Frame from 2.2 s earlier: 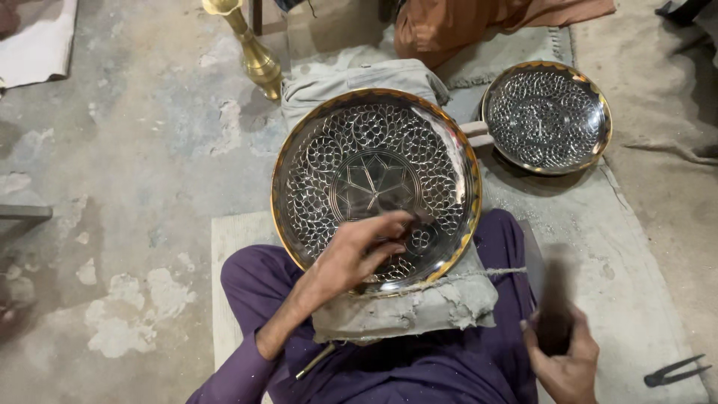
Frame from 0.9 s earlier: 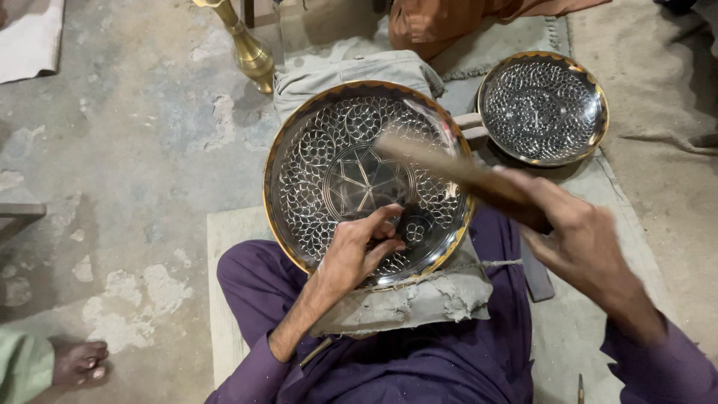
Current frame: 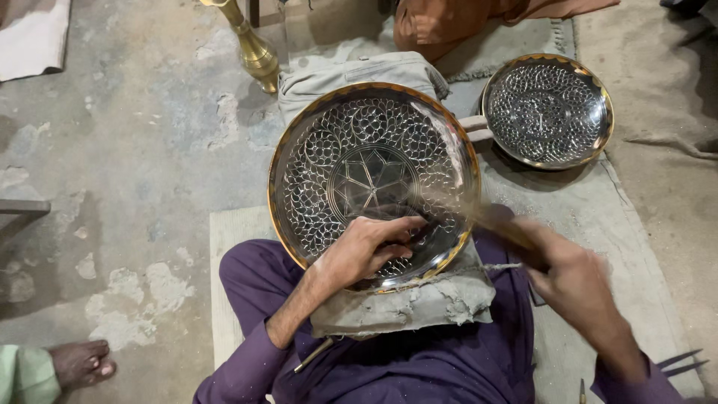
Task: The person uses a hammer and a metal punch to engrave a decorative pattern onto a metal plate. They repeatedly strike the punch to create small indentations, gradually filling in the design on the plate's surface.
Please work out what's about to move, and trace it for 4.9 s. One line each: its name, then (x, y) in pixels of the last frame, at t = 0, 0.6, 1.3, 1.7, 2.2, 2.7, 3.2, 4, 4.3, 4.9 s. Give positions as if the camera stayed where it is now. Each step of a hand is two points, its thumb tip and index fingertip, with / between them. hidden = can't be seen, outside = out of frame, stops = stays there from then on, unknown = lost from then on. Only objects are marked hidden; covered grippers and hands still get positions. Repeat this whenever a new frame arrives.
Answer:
long wooden mallet stick: (494, 224) (533, 274) (518, 259) (534, 292) (516, 264) (514, 195) (528, 203) (480, 174) (414, 161) (401, 158)
small dark metal punch: (420, 233) (426, 255) (431, 246) (435, 258) (426, 244) (412, 230) (411, 231) (374, 221) (373, 226) (378, 220)
left hand: (411, 255)/(426, 219) (413, 266)/(442, 243) (413, 258)/(438, 233) (407, 265)/(439, 244) (406, 259)/(428, 232) (399, 251)/(411, 221) (399, 252)/(414, 219) (387, 240)/(372, 211) (389, 241)/(365, 210) (392, 240)/(373, 210)
right hand: (523, 258)/(524, 221) (521, 288)/(531, 266) (514, 303)/(538, 269) (506, 305)/(526, 285) (501, 278)/(512, 253) (504, 249)/(508, 205) (506, 256)/(512, 216) (519, 222)/(516, 169) (479, 193)/(461, 142) (463, 188)/(431, 146)

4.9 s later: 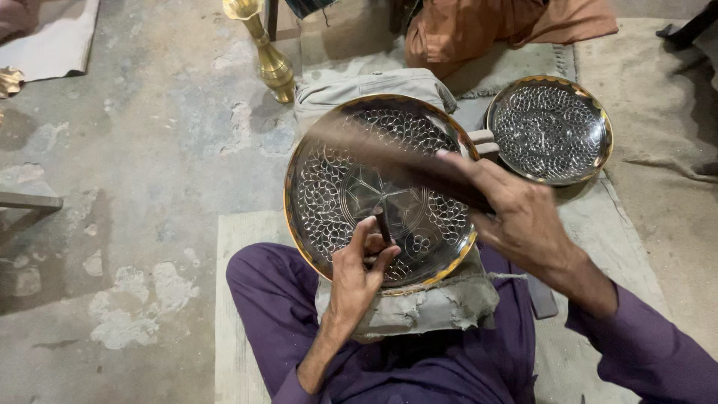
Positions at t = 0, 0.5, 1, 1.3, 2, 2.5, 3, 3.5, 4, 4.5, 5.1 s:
long wooden mallet stick: (409, 167) (403, 173) (437, 188) (450, 190) (478, 238) (504, 239) (517, 266) (509, 234) (481, 215) (462, 216) (468, 221)
small dark metal punch: (384, 228) (382, 227) (386, 222) (401, 222) (424, 243) (432, 244) (440, 259) (426, 240) (416, 230) (409, 229) (405, 231)
left hand: (397, 248)/(379, 217) (396, 243)/(377, 213) (393, 241)/(383, 207) (401, 244)/(396, 210) (409, 262)/(435, 229) (417, 260)/(441, 233) (416, 263)/(449, 245) (404, 259)/(431, 228) (400, 251)/(417, 217) (398, 254)/(409, 218) (395, 252)/(404, 217)
right hand: (468, 199)/(439, 157) (467, 192)/(442, 151) (490, 192)/(452, 161) (512, 210)/(481, 168) (514, 268)/(521, 239) (514, 279)/(528, 243) (510, 285)/(518, 266) (514, 276)/(518, 250) (512, 253)/(513, 223) (507, 258)/(498, 224) (526, 266)/(507, 229)

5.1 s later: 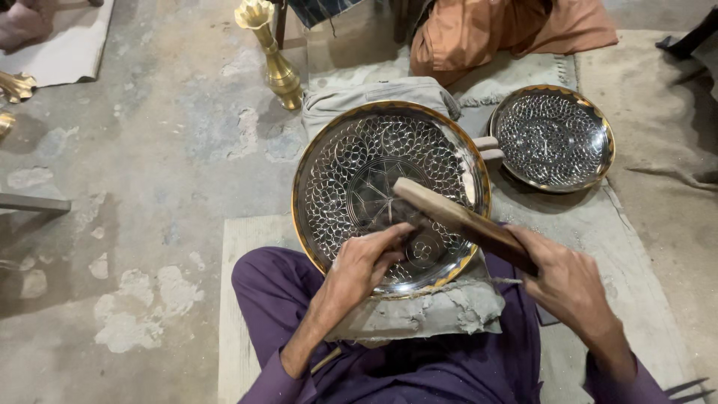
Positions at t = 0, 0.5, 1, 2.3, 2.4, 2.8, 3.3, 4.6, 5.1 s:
long wooden mallet stick: (471, 227) (585, 276) (592, 287) (493, 283) (495, 279) (491, 259) (500, 245) (512, 260) (577, 287)
small dark metal punch: (409, 236) (290, 273) (335, 270) (438, 279) (437, 273) (420, 250) (411, 242) (418, 246) (379, 213)
left hand: (399, 257)/(409, 222) (308, 290)/(292, 264) (346, 288)/(336, 256) (408, 283)/(440, 269) (414, 279)/(443, 261) (404, 270)/(427, 240) (402, 264)/(412, 228) (406, 268)/(423, 236) (385, 239)/(377, 204)
right hand: (529, 272)/(510, 235) (506, 288)/(527, 280) (502, 287)/(519, 281) (506, 286)/(510, 268) (507, 284)/(512, 266) (513, 283)/(513, 261) (511, 285)/(517, 244) (512, 285)/(517, 252) (498, 291)/(510, 273)

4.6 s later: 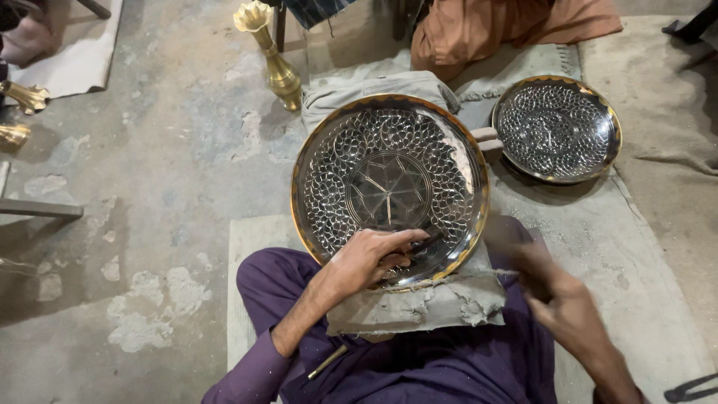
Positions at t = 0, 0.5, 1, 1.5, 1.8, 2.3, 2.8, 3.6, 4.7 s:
long wooden mallet stick: (518, 254) (587, 280) (511, 195) (413, 165) (442, 180) (469, 194) (476, 220) (512, 228) (522, 177)
small dark metal punch: (422, 241) (381, 210) (382, 213) (379, 216) (382, 216) (406, 215) (420, 228) (427, 237) (411, 218)
left hand: (410, 264)/(426, 231) (389, 235)/(379, 201) (393, 232)/(380, 198) (393, 233)/(377, 202) (394, 232)/(378, 202) (402, 233)/(406, 202) (409, 247)/(426, 214) (406, 250)/(433, 229) (399, 240)/(407, 206)
right hand: (519, 279)/(523, 246) (505, 286)/(517, 267) (519, 238)/(530, 190) (473, 183)/(442, 143) (466, 183)/(431, 153) (506, 215)/(482, 171) (515, 255)/(513, 209) (513, 264)/(524, 240) (506, 241)/(509, 200)

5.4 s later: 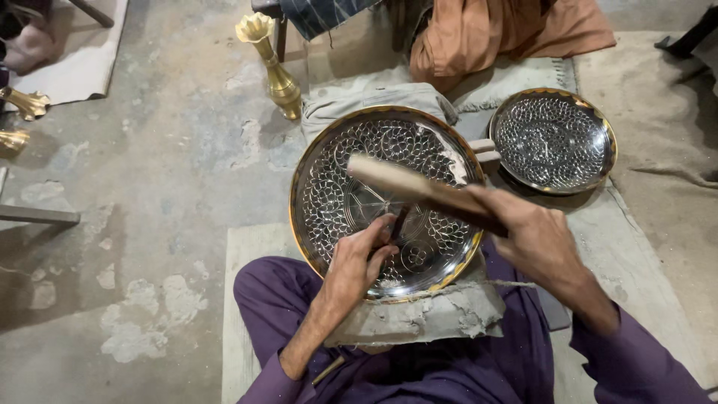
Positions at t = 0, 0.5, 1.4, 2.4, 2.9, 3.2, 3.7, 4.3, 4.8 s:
long wooden mallet stick: (438, 198) (431, 211) (528, 221) (462, 178) (410, 183) (410, 185) (385, 179) (413, 188) (432, 198)
small dark metal punch: (398, 224) (398, 231) (416, 232) (400, 219) (378, 215) (374, 219) (368, 222) (384, 217) (398, 221)
left hand: (395, 247)/(395, 214) (393, 256)/(394, 222) (398, 246)/(425, 219) (393, 237)/(395, 206) (381, 233)/(377, 203) (379, 237)/(368, 204) (385, 236)/(365, 209) (388, 237)/(380, 203) (393, 246)/(393, 210)
right hand: (484, 226)/(468, 189) (479, 242)/(467, 199) (492, 262)/(504, 248) (484, 236)/(493, 192) (477, 212)/(441, 168) (470, 211)/(433, 163) (467, 201)/(413, 156) (482, 211)/(445, 171) (494, 230)/(469, 183)

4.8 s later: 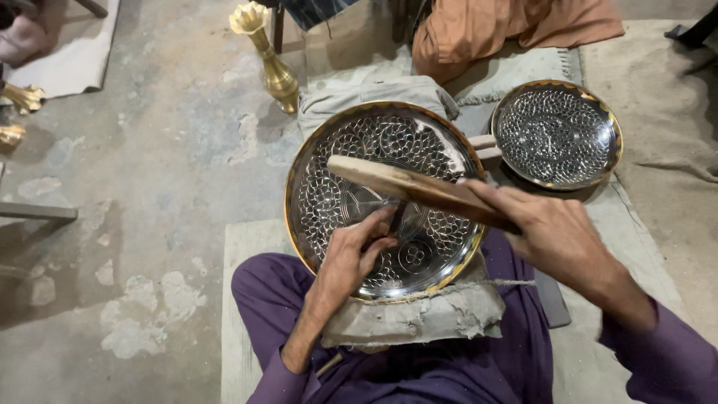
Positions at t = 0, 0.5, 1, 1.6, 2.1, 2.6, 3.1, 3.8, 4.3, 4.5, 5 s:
long wooden mallet stick: (432, 194) (440, 208) (469, 201) (498, 199) (451, 193) (388, 162) (402, 181) (446, 199) (468, 222) (511, 232) (467, 190)
small dark metal punch: (397, 218) (399, 222) (413, 218) (415, 224) (383, 216) (370, 223) (378, 216) (405, 220) (423, 230) (424, 231) (372, 216)
left hand: (392, 243)/(392, 207) (393, 246)/(398, 209) (401, 241)/(411, 206) (400, 244)/(415, 213) (388, 232)/(381, 199) (386, 234)/(361, 211) (389, 235)/(376, 202) (398, 240)/(404, 206) (406, 251)/(428, 220) (404, 252)/(427, 218) (381, 235)/(366, 201)
right hand: (494, 227)/(470, 179) (485, 247)/(472, 188) (498, 248)/(507, 214) (504, 247)/(505, 210) (504, 230)/(489, 181) (460, 195)/(431, 140) (468, 188)/(427, 152) (493, 224)/(484, 178) (508, 263)/(508, 227) (503, 257)/(502, 233) (495, 235)/(497, 187)

